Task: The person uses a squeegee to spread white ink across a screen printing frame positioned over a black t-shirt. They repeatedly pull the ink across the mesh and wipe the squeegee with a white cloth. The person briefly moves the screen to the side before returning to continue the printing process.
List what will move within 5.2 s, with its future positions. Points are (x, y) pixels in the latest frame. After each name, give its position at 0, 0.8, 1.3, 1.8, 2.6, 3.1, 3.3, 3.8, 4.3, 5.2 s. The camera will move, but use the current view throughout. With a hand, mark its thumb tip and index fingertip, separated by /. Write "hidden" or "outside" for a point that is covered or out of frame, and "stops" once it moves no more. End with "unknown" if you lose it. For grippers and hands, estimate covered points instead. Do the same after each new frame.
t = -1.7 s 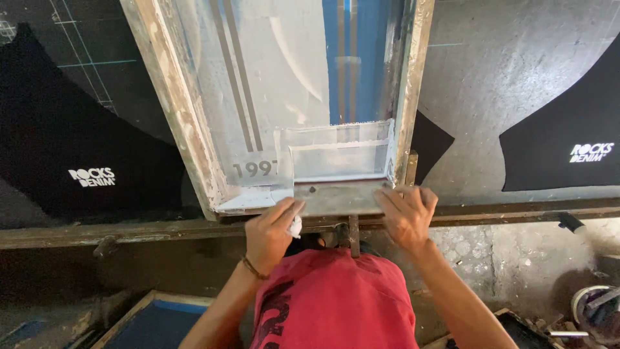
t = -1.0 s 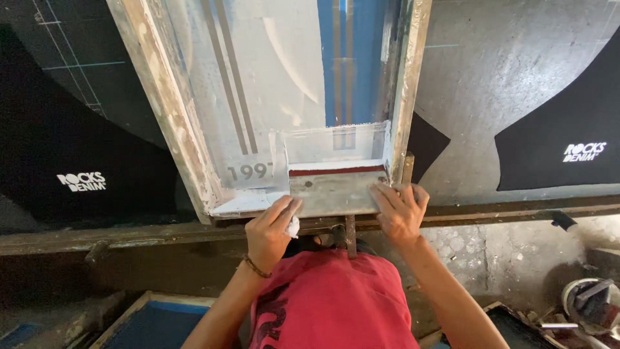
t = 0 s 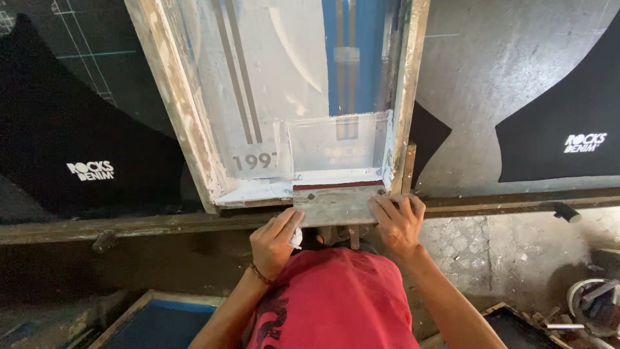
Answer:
metal squeegee: (339, 204) (368, 153) (395, 133) (418, 127) (416, 127) (416, 128) (414, 128) (422, 126) (423, 119) (428, 123)
crumpled white cloth: (295, 238) (186, 185) (179, 164) (157, 156) (188, 156) (185, 156) (180, 159) (174, 156) (172, 156) (178, 161)
left hand: (294, 219)/(304, 210) (206, 168)/(204, 179) (196, 163)/(182, 141) (156, 139)/(169, 146) (181, 139)/(184, 133) (179, 139)/(182, 128) (178, 141)/(182, 135) (181, 136)/(176, 130) (161, 135)/(170, 125) (170, 138)/(174, 121)
right hand: (371, 211)/(370, 206) (389, 166)/(403, 171) (401, 160)/(413, 166) (414, 150)/(419, 167) (422, 154)/(421, 169) (423, 152)/(432, 164) (420, 154)/(425, 167) (422, 153)/(434, 164) (424, 149)/(426, 166) (429, 152)/(426, 165)

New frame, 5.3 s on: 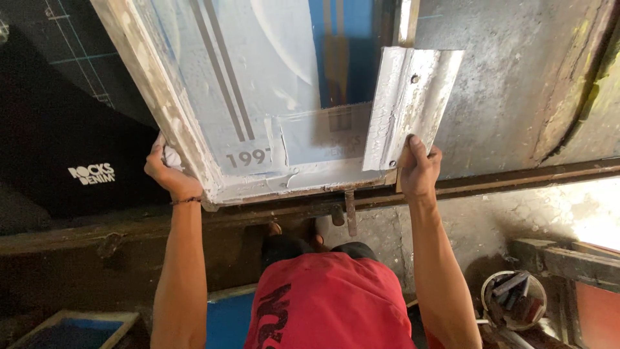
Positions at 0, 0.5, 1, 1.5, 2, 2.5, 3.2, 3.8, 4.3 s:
metal squeegee: (412, 108) (400, 113) (397, 116) (385, 118) (386, 118) (397, 113) (403, 116) (395, 117) (368, 126)
crumpled white cloth: (172, 157) (172, 156) (147, 165) (227, 170) (186, 161) (155, 132) (165, 134) (166, 133) (192, 153)
left hand: (159, 137)/(167, 122) (161, 136)/(166, 127) (144, 147)/(132, 137) (212, 154)/(220, 149) (200, 144)/(184, 140) (159, 126)/(153, 108) (166, 124)/(153, 102) (164, 120)/(155, 100) (207, 133)/(201, 124)
right hand: (416, 137)/(414, 149) (407, 137)/(407, 153) (402, 139)/(403, 159) (390, 146)/(399, 151) (386, 137)/(388, 155) (405, 134)/(401, 153) (411, 141)/(407, 160) (406, 139)/(405, 159) (388, 145)/(406, 152)

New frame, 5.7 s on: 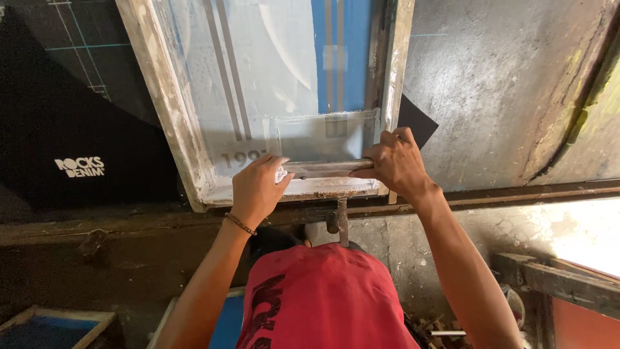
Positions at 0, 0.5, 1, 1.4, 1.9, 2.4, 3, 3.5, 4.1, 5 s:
metal squeegee: (327, 169) (326, 164) (327, 130) (330, 145) (328, 156) (333, 190) (329, 139) (329, 172) (332, 192) (331, 197)
crumpled white cloth: (280, 174) (275, 163) (270, 148) (278, 170) (280, 185) (288, 219) (279, 169) (283, 202) (289, 222) (286, 227)
left hand: (290, 174)/(284, 162) (288, 167)/(281, 153) (284, 142)/(283, 126) (286, 159)/(287, 147) (284, 171)/(287, 161) (292, 203)/(298, 195) (284, 153)/(288, 142) (288, 187)/(291, 178) (293, 206)/(298, 197) (291, 209)/(295, 202)
right hand: (354, 177)/(374, 166) (351, 175)/(377, 161) (350, 140)/(374, 126) (356, 149)/(368, 142) (361, 156)/(363, 152) (366, 197)/(363, 189) (363, 141)/(369, 137) (360, 173)/(364, 166) (372, 198)/(363, 189) (366, 202)/(361, 194)

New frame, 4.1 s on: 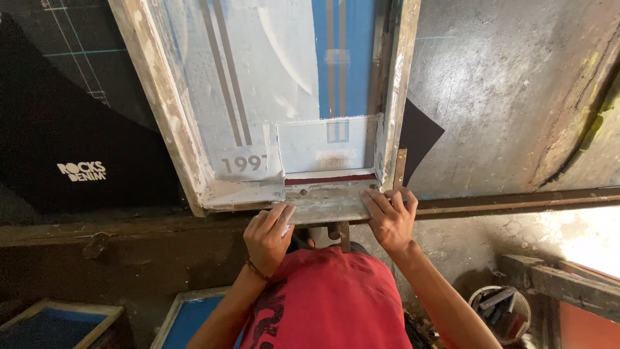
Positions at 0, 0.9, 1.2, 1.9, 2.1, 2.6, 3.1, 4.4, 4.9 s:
metal squeegee: (330, 199) (329, 204) (329, 211) (329, 203) (331, 196) (390, 139) (405, 137) (499, 65) (534, 59)
wooden screen printing frame: (275, 96) (275, 96) (275, 96) (275, 96) (275, 96) (275, 96) (270, 86) (304, 35) (303, 20)
crumpled white cloth: (286, 230) (282, 235) (283, 242) (278, 232) (275, 222) (139, 179) (167, 162) (143, 126) (120, 111)
left hand: (290, 213)/(295, 205) (289, 216)/(292, 209) (290, 224)/(292, 217) (290, 213)/(291, 207) (283, 204)/(282, 195) (141, 160)/(144, 151) (169, 152)/(164, 138) (134, 103)/(126, 75) (105, 96)/(99, 57)
right hand: (371, 205)/(362, 196) (365, 210)/(361, 201) (364, 217)/(359, 209) (372, 202)/(366, 199) (371, 190)/(372, 190) (388, 161)/(397, 167) (402, 157)/(403, 175) (482, 119)/(477, 139) (504, 117)/(503, 151)

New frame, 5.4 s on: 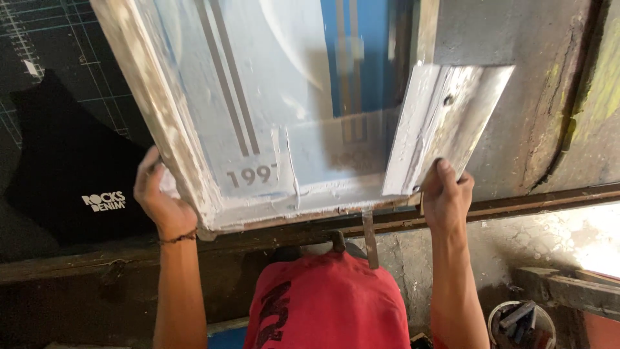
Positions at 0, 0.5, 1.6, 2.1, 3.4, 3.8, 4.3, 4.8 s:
metal squeegee: (445, 129) (429, 162) (422, 171) (350, 234) (359, 222) (356, 240) (355, 246) (357, 250)
wooden screen printing frame: (283, 100) (289, 126) (291, 133) (294, 141) stops
crumpled white cloth: (170, 183) (195, 207) (204, 222) (186, 222) (268, 244) (305, 274) (312, 289) (311, 294)
left hand: (164, 166)/(159, 147) (195, 192)/(191, 175) (191, 207)/(192, 201) (175, 214)/(178, 205) (272, 225)/(279, 220) (310, 265)/(314, 260) (305, 271)/(316, 279) (308, 273)/(316, 279)
right hand: (442, 163)/(443, 181) (431, 189)/(432, 206) (420, 192)/(426, 203) (381, 234)/(380, 233) (388, 222)/(395, 220) (381, 242)/(378, 236) (385, 250)/(376, 247) (387, 250)/(387, 245)

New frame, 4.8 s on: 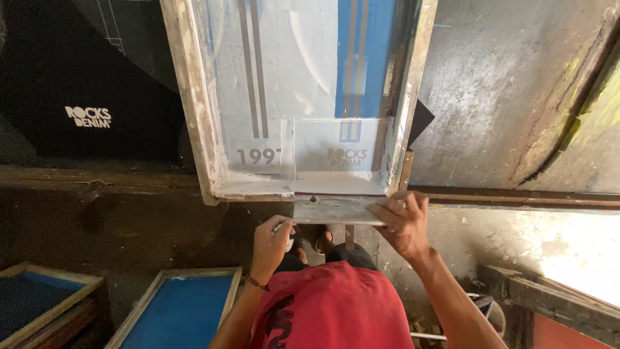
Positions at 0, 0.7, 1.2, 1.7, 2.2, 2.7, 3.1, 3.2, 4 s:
metal squeegee: (340, 208) (392, 147) (363, 170) (358, 208) (341, 212) (343, 216) (361, 198) (377, 177) (381, 172)
crumpled white cloth: (288, 241) (306, 243) (333, 247) (307, 254) (290, 241) (290, 252) (305, 252) (305, 238) (287, 252)
left hand: (288, 221)/(295, 229) (314, 224)/(317, 232) (349, 228)/(342, 244) (315, 234)/(320, 246) (294, 211)/(298, 233) (302, 224)/(303, 249) (313, 221)/(315, 239) (314, 217)/(321, 220) (298, 229)/(303, 238)
right hand: (369, 214)/(371, 209) (395, 183)/(391, 180) (342, 211)/(355, 194) (365, 221)/(360, 218) (338, 213)/(340, 220) (343, 217)/(348, 224) (347, 212)/(358, 205) (356, 199)/(357, 209) (366, 206)/(379, 214)

